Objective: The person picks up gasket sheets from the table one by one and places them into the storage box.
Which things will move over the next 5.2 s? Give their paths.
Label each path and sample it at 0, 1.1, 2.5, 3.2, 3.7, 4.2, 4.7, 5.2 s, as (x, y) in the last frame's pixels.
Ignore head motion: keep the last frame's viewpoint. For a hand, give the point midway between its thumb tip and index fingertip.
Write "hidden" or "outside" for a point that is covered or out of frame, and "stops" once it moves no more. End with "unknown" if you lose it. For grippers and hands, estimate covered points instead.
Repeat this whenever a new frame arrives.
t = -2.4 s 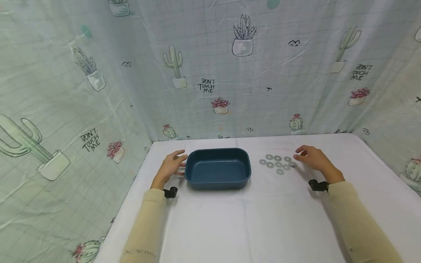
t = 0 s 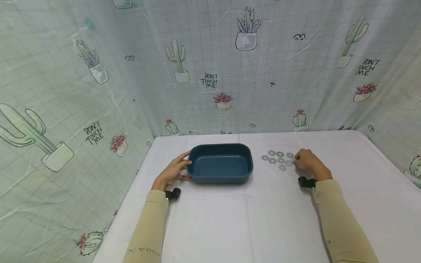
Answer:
small silver ring gasket: (295, 160) (295, 158) (272, 142) (252, 146) (240, 152) (229, 153) (218, 149) (207, 152)
right hand: (297, 161) (295, 158) (270, 142) (249, 145) (239, 152) (228, 152) (217, 148) (206, 151)

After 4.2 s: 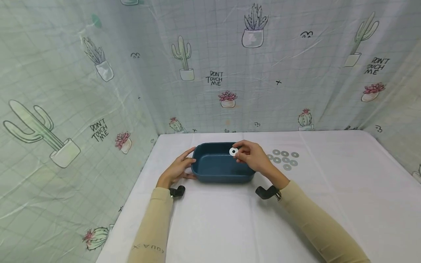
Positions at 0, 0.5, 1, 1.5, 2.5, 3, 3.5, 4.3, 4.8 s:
small silver ring gasket: (234, 152) (223, 148) (211, 150) (205, 153) (206, 160) stops
right hand: (233, 151) (222, 147) (210, 150) (203, 153) (205, 160) (207, 161) (207, 161) (233, 139) (277, 134)

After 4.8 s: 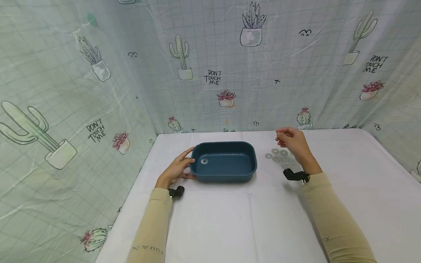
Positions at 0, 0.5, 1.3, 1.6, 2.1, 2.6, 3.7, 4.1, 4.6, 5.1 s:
small silver ring gasket: (294, 153) (294, 153) (294, 153) (293, 153) (293, 153) (293, 153) (293, 153) (294, 151) (294, 147) (293, 144)
right hand: (276, 133) (290, 141) (294, 153) (294, 154) (295, 155) (294, 154) (292, 153) (294, 150) (295, 147) (293, 144)

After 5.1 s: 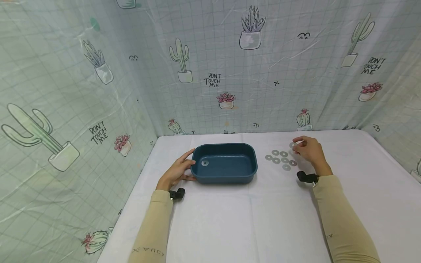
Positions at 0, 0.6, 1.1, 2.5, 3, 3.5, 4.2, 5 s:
small silver ring gasket: (293, 145) (286, 137) (273, 136) (233, 156) (223, 158) (214, 153) (209, 156) (212, 161)
right hand: (293, 145) (285, 137) (272, 135) (232, 155) (221, 157) (213, 152) (207, 155) (211, 161)

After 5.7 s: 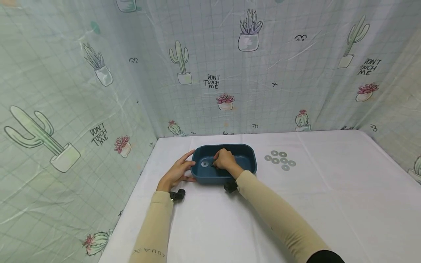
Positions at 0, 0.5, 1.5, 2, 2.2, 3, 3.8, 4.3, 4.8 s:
right hand: (213, 163) (213, 161) (265, 145) (289, 155) (292, 159) (292, 164) stops

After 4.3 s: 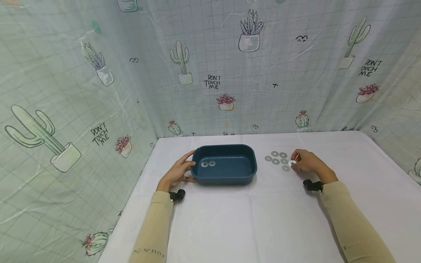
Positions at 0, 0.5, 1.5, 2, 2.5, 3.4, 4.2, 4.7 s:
small silver ring gasket: (293, 162) (292, 162) (290, 155) (288, 150) (283, 145) (267, 147) (245, 158) (227, 158)
right hand: (292, 164) (292, 163) (291, 155) (288, 149) (282, 145) (265, 147) (244, 157) (226, 158)

